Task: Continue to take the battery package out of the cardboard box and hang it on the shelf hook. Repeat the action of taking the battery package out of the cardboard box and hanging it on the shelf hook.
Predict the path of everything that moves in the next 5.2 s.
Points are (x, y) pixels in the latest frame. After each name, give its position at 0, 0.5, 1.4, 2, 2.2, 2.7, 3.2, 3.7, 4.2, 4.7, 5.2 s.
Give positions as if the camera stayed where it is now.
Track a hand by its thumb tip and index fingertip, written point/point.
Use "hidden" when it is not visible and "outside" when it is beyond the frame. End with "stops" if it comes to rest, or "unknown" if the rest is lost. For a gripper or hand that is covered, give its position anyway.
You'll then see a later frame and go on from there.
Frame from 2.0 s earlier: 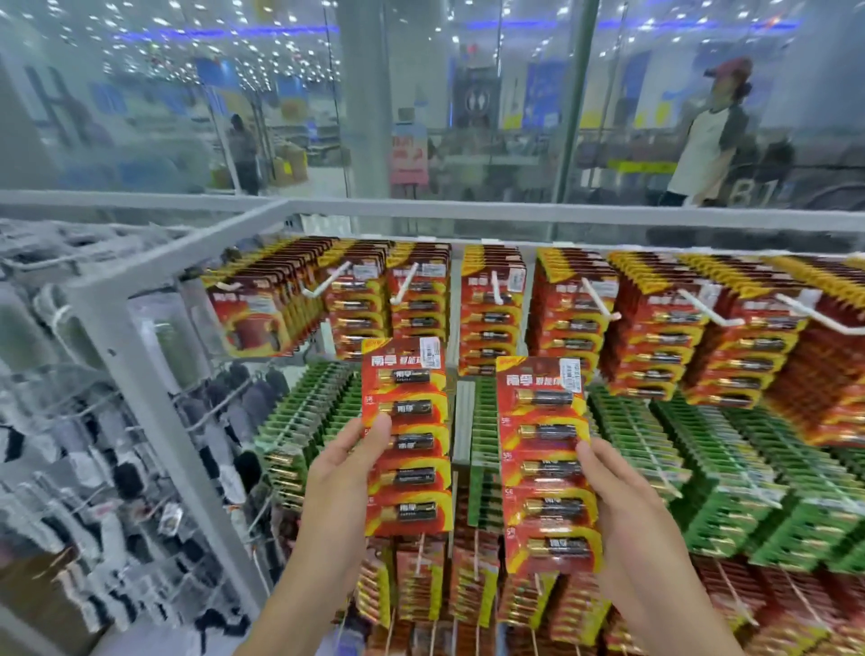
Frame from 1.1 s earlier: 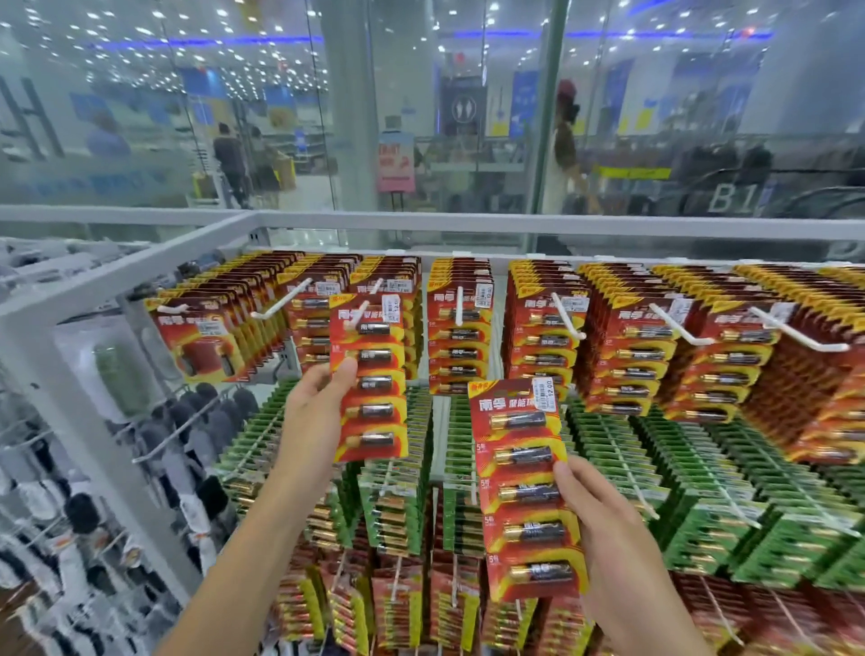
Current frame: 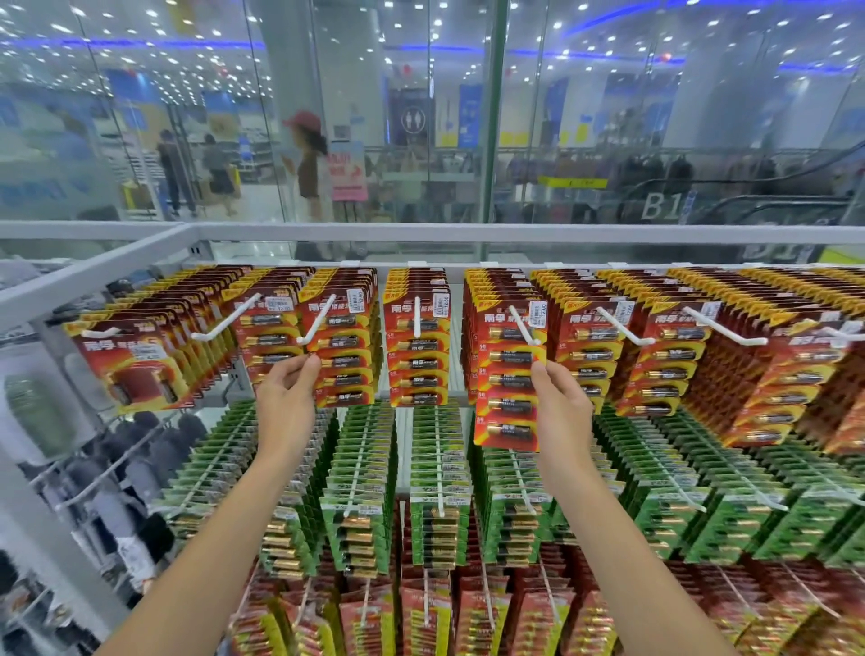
red and yellow battery pack: (510, 373) (499, 356) hidden hidden hidden hidden hidden hidden hidden hidden hidden
left hand: (315, 355)/(313, 356) (301, 400)/(308, 390) outside outside outside outside outside outside outside outside outside
right hand: (540, 360)/(522, 360) (558, 411)/(550, 406) outside outside outside outside outside outside outside outside outside

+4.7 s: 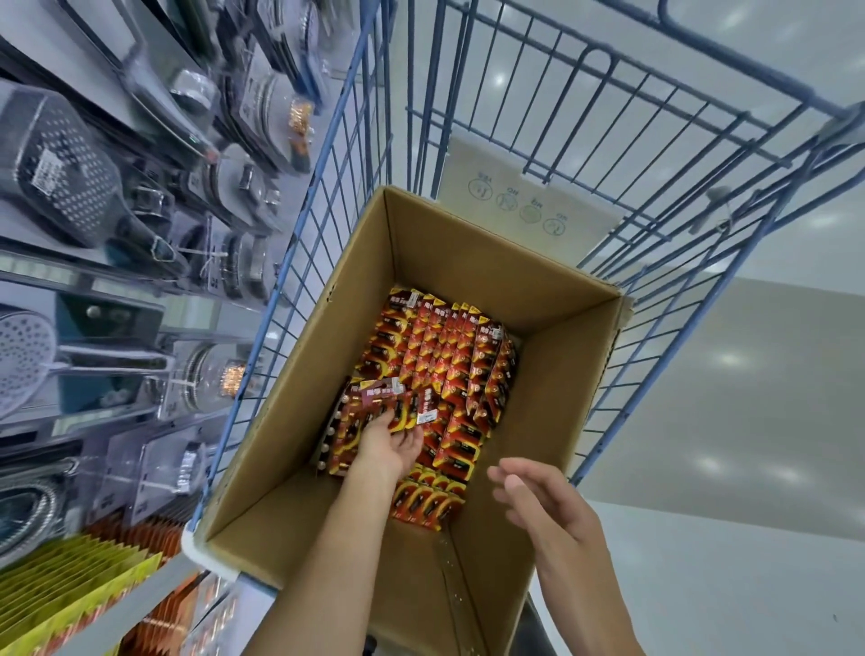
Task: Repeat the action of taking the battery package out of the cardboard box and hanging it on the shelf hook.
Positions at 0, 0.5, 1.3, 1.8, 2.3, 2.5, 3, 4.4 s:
red and yellow battery pack: (399, 414) (417, 394) (407, 397) (406, 394) (356, 446) (303, 492) (264, 500) hidden
red and yellow battery pack: hidden hidden hidden hidden (394, 429) (394, 429) (372, 423) hidden
left hand: (406, 410)/(413, 415) (397, 379)/(400, 370) (404, 400)/(385, 377) (413, 391)/(384, 400) (356, 420)/(362, 414) (295, 468)/(306, 450) (240, 486)/(254, 466) unknown
right hand: (509, 475)/(499, 461) (530, 476)/(517, 460) (529, 493)/(512, 475) (520, 498)/(511, 485) (468, 438)/(463, 429) (418, 414)/(425, 409) (371, 435)/(391, 413) unknown

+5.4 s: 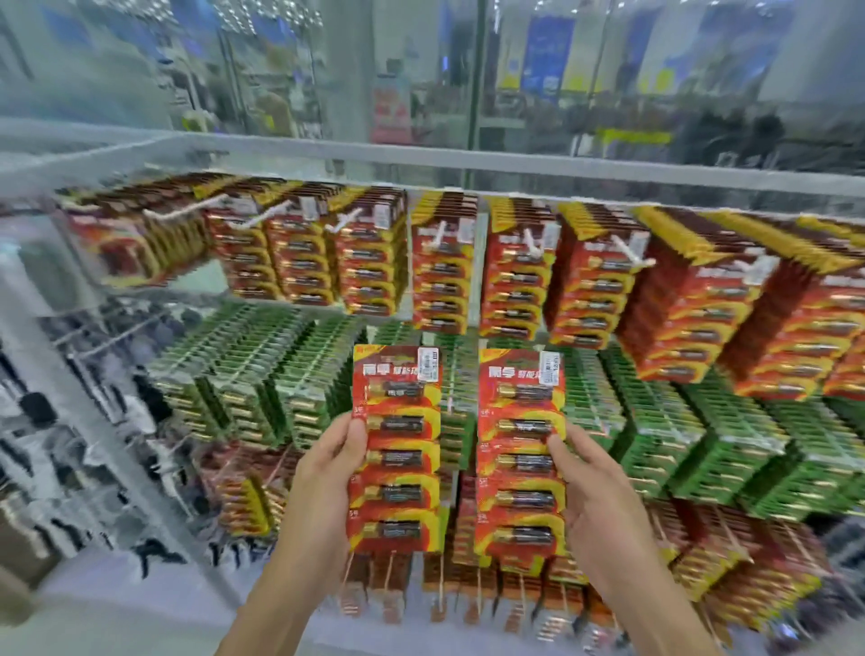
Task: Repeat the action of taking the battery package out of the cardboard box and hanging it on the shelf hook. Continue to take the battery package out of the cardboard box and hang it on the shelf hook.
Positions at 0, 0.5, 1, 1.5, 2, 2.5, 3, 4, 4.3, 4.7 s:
red and yellow battery pack: (395, 449) (326, 403) (242, 315) (256, 294) (289, 264) (293, 260) (296, 259) hidden hidden hidden
red and yellow battery pack: (520, 453) (439, 382) (390, 355) (377, 357) (418, 324) (426, 325) (432, 285) hidden hidden hidden
left hand: (359, 419)/(386, 414) (288, 379)/(316, 375) (196, 292)/(233, 292) (217, 268)/(250, 270) (262, 243)/(287, 251) (266, 248)/(280, 260) (265, 260)/(270, 262) (593, 603)/(615, 614) outside outside
right hand: (546, 436)/(544, 418) (463, 366)/(458, 352) (412, 342)/(411, 331) (402, 346)/(399, 335) (446, 317)/(441, 301) (455, 315)/(452, 300) (454, 276)/(439, 281) outside outside outside

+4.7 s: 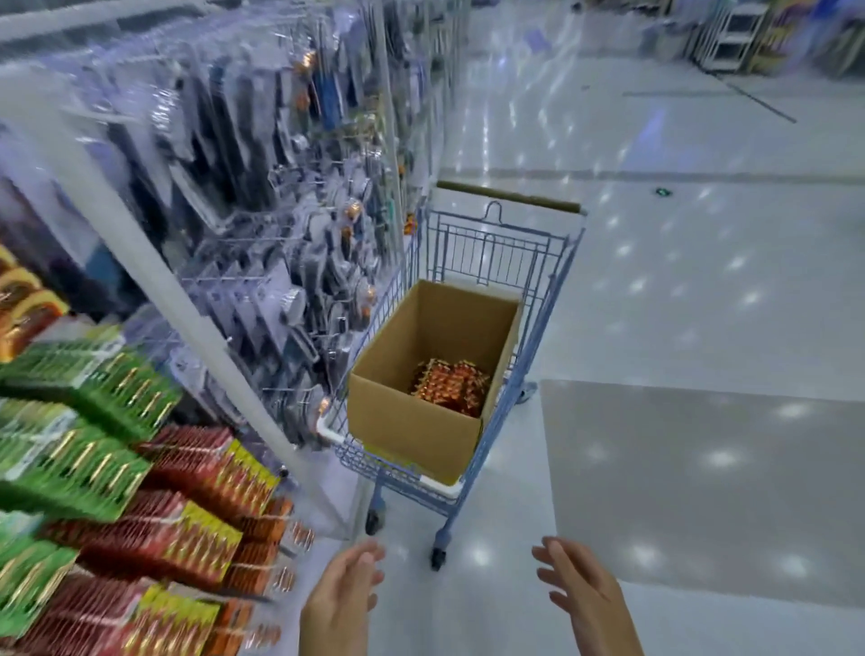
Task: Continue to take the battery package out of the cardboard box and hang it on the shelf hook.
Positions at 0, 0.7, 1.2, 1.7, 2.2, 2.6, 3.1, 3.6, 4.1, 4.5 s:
red and yellow battery pack: hidden hidden hidden hidden (448, 417) (411, 371) (406, 373) (371, 342) (307, 361) (103, 566)
red and yellow battery pack: hidden hidden hidden hidden hidden (482, 383) (474, 386) (430, 330) (394, 299) (234, 423)
left hand: (381, 550)/(378, 548) (381, 350)/(391, 346) (433, 367)/(433, 369) (469, 425)/(451, 422) (446, 408)/(436, 412) (419, 370)/(411, 371) (413, 369)/(402, 376) (376, 338)/(370, 337) (299, 369)/(294, 356) (82, 613)/(55, 581)
right hand: (549, 548)/(540, 548) (467, 358)/(460, 363) (476, 339)/(470, 343) (477, 341)/(472, 340) (471, 342)/(466, 351) (454, 388)/(473, 393) (466, 389)/(470, 402) (423, 340)/(435, 343) (393, 299)/(381, 300) (229, 434)/(205, 425)

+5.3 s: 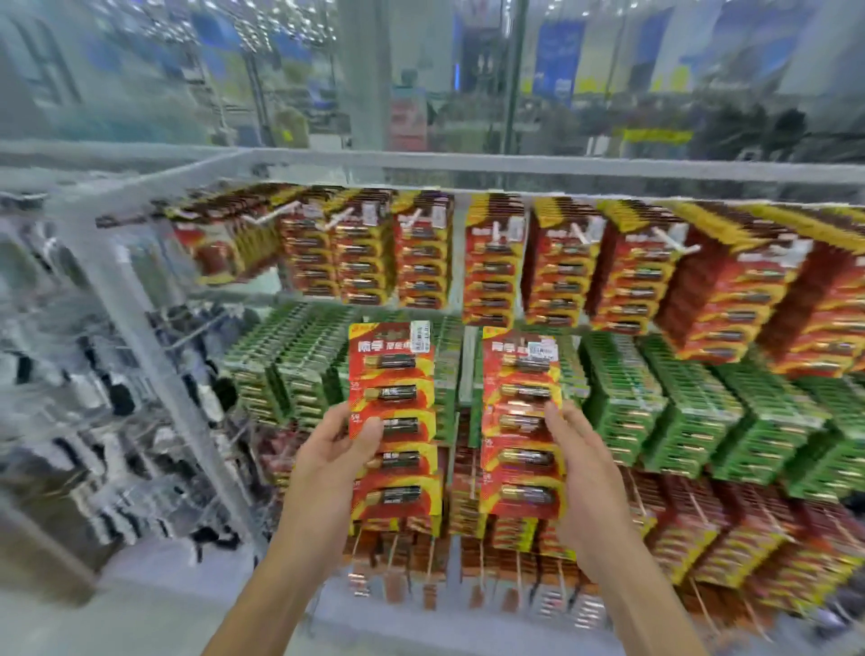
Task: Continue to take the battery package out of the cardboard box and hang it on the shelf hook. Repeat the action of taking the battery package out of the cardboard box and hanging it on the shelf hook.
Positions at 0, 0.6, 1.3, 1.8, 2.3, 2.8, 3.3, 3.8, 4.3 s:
red and yellow battery pack: (393, 421) (303, 349) (261, 286) (298, 255) (303, 254) (304, 253) (304, 253) hidden hidden
red and yellow battery pack: (522, 423) (434, 348) (402, 327) (393, 301) (401, 283) (414, 266) (411, 262) hidden hidden
left hand: (375, 418)/(379, 396) (261, 328)/(289, 327) (227, 272)/(253, 274) (272, 241)/(293, 248) (277, 241)/(297, 250) (274, 269)/(278, 264) (397, 365)/(410, 363) (700, 583)/(724, 593) outside
right hand: (540, 405)/(528, 406) (456, 320)/(453, 318) (426, 311)/(421, 308) (425, 291)/(407, 282) (428, 272)/(411, 274) (438, 276)/(433, 279) (534, 401)/(530, 395) outside outside

